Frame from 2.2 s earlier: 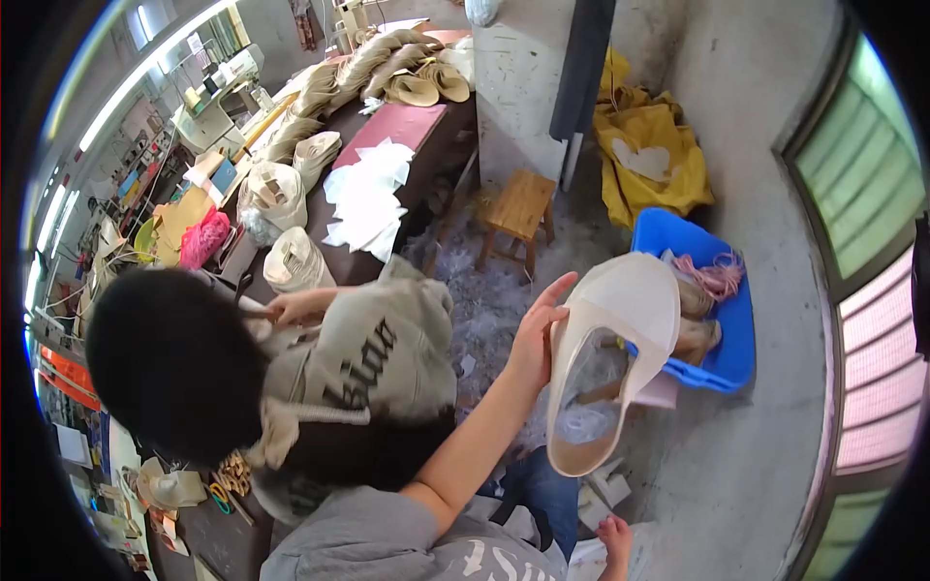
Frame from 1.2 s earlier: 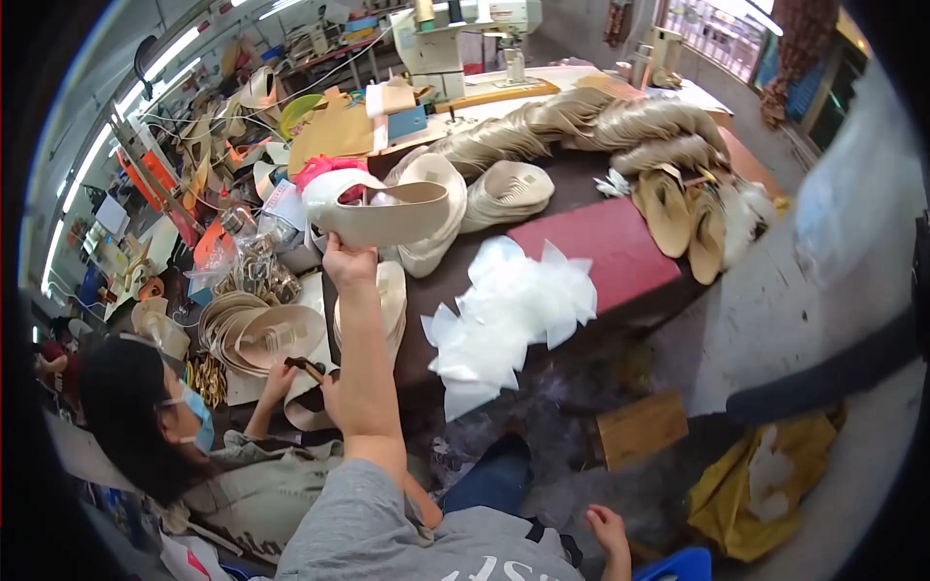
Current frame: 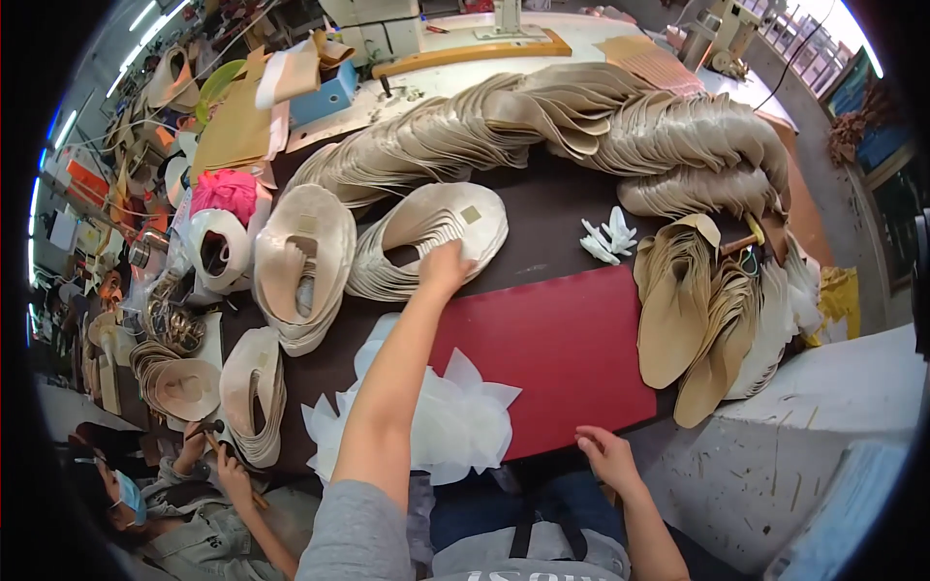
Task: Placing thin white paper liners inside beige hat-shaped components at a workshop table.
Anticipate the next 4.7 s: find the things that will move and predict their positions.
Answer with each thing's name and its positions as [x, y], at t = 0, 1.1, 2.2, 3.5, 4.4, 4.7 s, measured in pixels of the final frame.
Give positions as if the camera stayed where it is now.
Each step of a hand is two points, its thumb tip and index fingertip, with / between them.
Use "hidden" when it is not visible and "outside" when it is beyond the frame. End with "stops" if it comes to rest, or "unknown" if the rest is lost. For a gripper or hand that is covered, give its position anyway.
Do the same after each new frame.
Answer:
beige shoe upper: [450, 222] [571, 398] [530, 439] [530, 439] [530, 439] [541, 437]
thin white liner: hidden hidden hidden [478, 439] [538, 410] [536, 417]
left hand: [468, 262]/[457, 255] [522, 445]/[516, 433] [373, 504]/[360, 488] [447, 442]/[456, 439] [517, 441]/[520, 430] [518, 434]/[516, 436]
right hand: [585, 445]/[582, 434] [605, 384]/[602, 356] [374, 488]/[372, 480] [511, 431]/[512, 421] [564, 403]/[558, 395] [560, 411]/[560, 410]

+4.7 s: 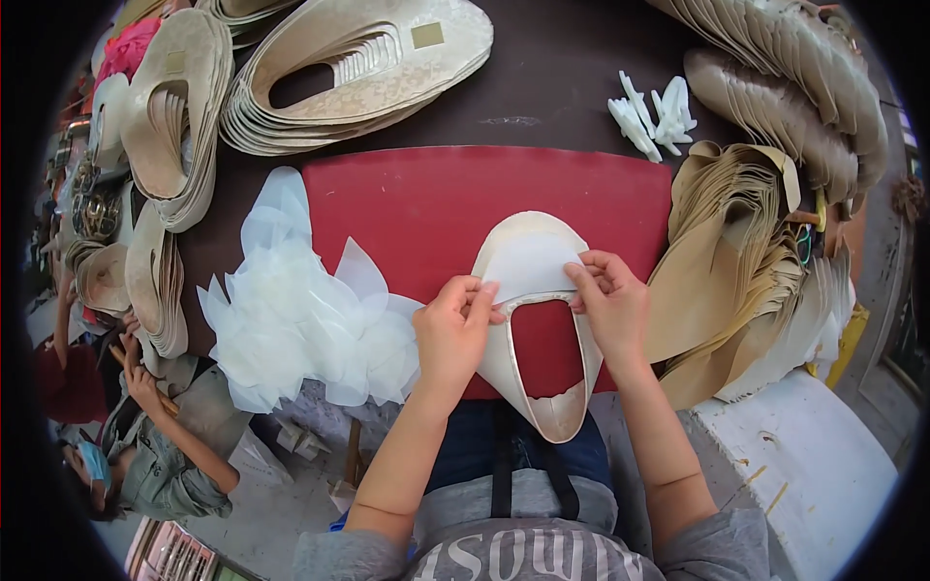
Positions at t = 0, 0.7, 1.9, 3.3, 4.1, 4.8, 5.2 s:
beige shoe upper: [535, 312] [538, 306] [83, 197] [133, 135] stops
beige shoe upper: [371, 58] [371, 58] [371, 58] [371, 58] [371, 58] [496, 305] [485, 334]
thin white liner: hidden hidden hidden [276, 234] [109, 313] [556, 237] [500, 301]
left hand: [491, 291]/[487, 292] [497, 281]/[488, 294] [107, 256]/[98, 230] [305, 334]/[289, 317] [325, 313]/[318, 292] [461, 354]/[461, 323] [462, 314]/[459, 305]
right hand: [575, 267]/[573, 262] [576, 260]/[581, 261] [608, 108]/[553, 99] [303, 247]/[306, 229] [132, 317]/[137, 309] [584, 281]/[566, 270] [543, 320]/[539, 318]

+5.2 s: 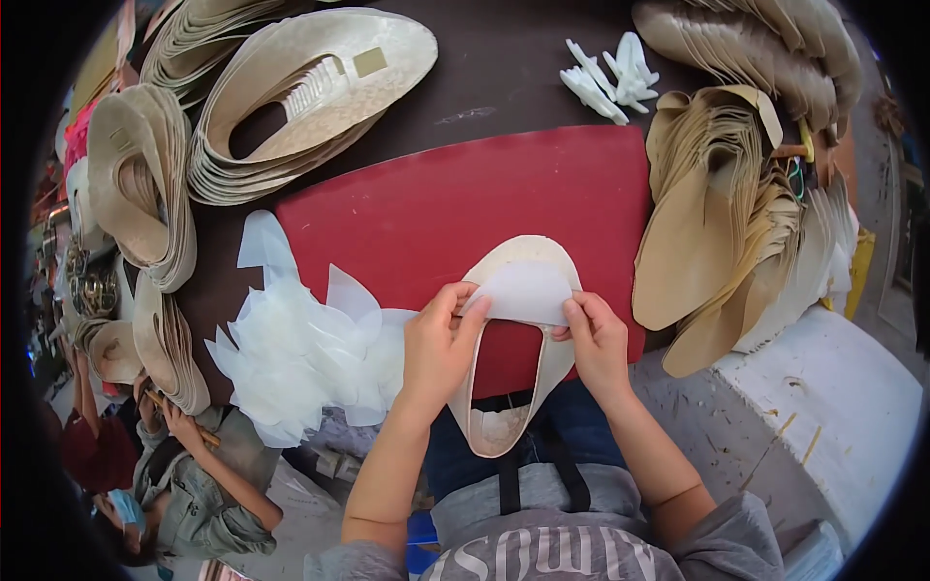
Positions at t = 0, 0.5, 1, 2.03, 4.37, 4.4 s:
beige shoe upper: [511, 331] [523, 329] [527, 336] [148, 171] [139, 198] [139, 198]
beige shoe upper: [320, 87] [320, 87] [320, 87] [273, 110] [349, 341] [349, 341]
thin white liner: hidden hidden hidden hidden [340, 148] [355, 179]
left hand: [485, 308]/[481, 299] [489, 286]/[479, 297] [493, 278]/[461, 286] [207, 206]/[174, 205] [291, 333]/[263, 316] [281, 335]/[250, 319]
right hand: [569, 305]/[564, 304] [569, 306]/[571, 303] [586, 301]/[592, 298] [398, 74]/[368, 52] [331, 69]/[345, 62] [349, 99]/[363, 87]

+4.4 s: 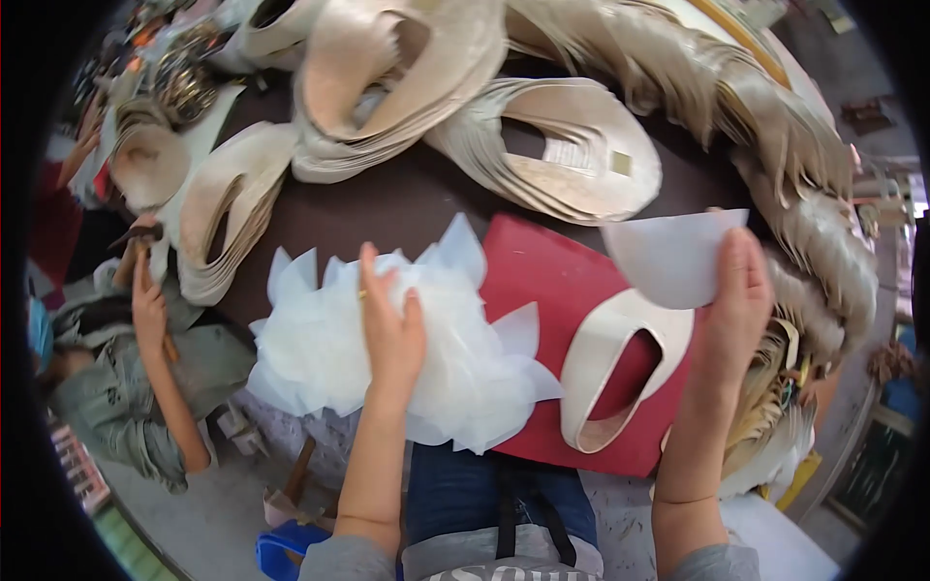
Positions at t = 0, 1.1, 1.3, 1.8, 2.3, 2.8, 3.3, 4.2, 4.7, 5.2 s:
beige shoe upper: [622, 356] [622, 356] [657, 390] [660, 385] [653, 390] [711, 337] [431, 40] [431, 53] stops
beige shoe upper: [570, 139] [570, 139] [570, 139] [570, 139] [570, 139] [570, 139] [572, 128] [635, 331] [635, 331] [608, 362]
thin white liner: [671, 256] [623, 365] [613, 356] [614, 351] [612, 354] [723, 294] hidden hidden hidden hidden
thin white liner: hidden hidden hidden hidden hidden hidden hidden [443, 288] [571, 131] [735, 342]
left hand: [416, 290]/[391, 251] [590, 380]/[587, 375] [579, 361]/[570, 368] [580, 353]/[571, 367] [561, 349]/[550, 349] [572, 433]/[580, 405] [380, 137]/[367, 111] [419, 319]/[429, 306] [451, 358]/[444, 331] [589, 384]/[593, 350]
right hand: [732, 236]/[717, 220] [636, 392]/[642, 379] [629, 389]/[631, 383] [630, 383]/[628, 388] [637, 392]/[643, 394] [745, 352]/[737, 335] [592, 196]/[591, 176] [487, 302]/[476, 294] [601, 168]/[594, 154] [721, 357]/[718, 337]

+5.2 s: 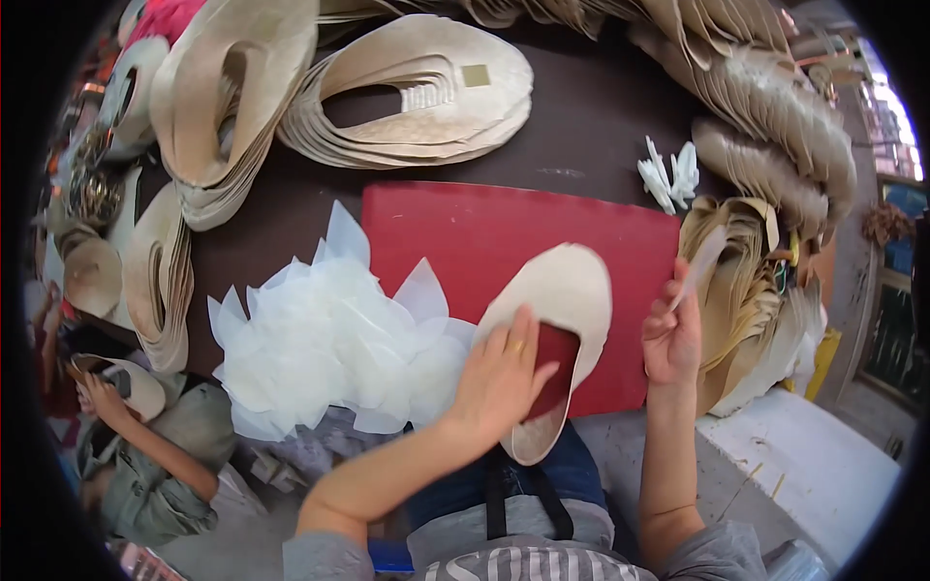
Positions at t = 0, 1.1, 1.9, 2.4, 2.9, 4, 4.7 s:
beige shoe upper: [549, 331] [543, 360] [577, 353] [239, 71] [299, 98] stops
beige shoe upper: [421, 84] [421, 84] [421, 84] [421, 84] [501, 138] [582, 301] [582, 301]
thin white liner: [699, 267] [544, 319] [611, 310] hidden hidden hidden hidden
left hand: [540, 360]/[532, 322] [505, 319]/[495, 335] [508, 388]/[509, 361] [263, 164]/[221, 142] [328, 201]/[297, 147] [351, 416]/[331, 395] [305, 410]/[300, 384]
right hand: [687, 289]/[677, 267] [571, 340]/[578, 348] [644, 278]/[626, 279] [432, 204]/[431, 139] [473, 207]/[463, 159] [364, 375]/[345, 354] [421, 431]/[409, 419]

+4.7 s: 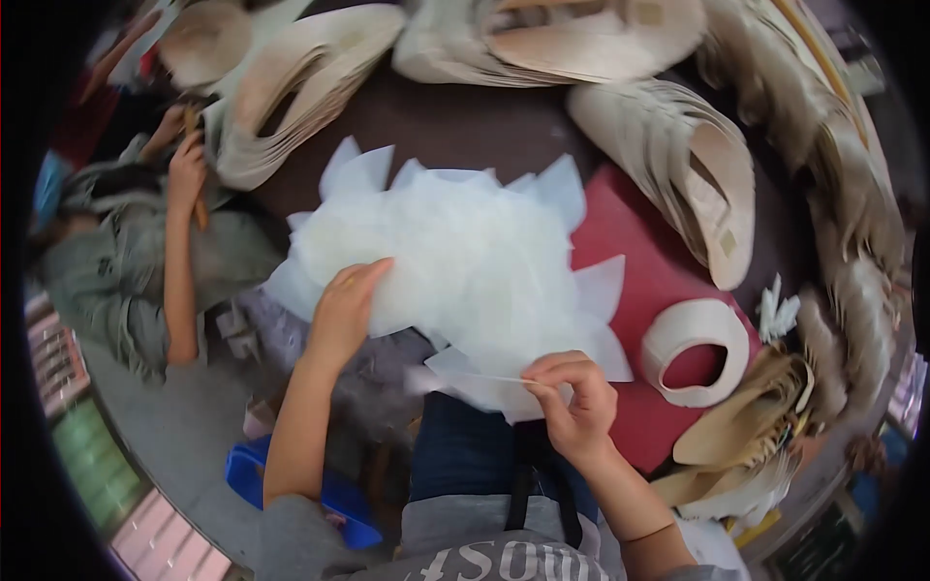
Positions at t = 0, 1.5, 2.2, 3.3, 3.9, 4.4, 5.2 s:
beige shoe upper: [695, 349] [695, 349] [684, 391] [753, 144] [582, 4] [598, 33] [598, 33]
beige shoe upper: [708, 189] [708, 189] [708, 189] [708, 189] [783, 225] [656, 375] [656, 375]
thin white liner: [480, 386] [653, 353] [652, 346] hidden hidden hidden hidden
left hand: [375, 292]/[389, 264] [638, 347]/[629, 342] [627, 335]/[613, 337] [586, 224]/[610, 146] [541, 37]/outside [385, 319]/[378, 284] [381, 306]/[380, 305]
right hand: [519, 391]/[529, 377] [661, 390]/[673, 371] [663, 379]/[667, 364] [759, 360]/[746, 338] [835, 301]/[844, 275] [499, 319]/[491, 286] [440, 326]/[427, 295]

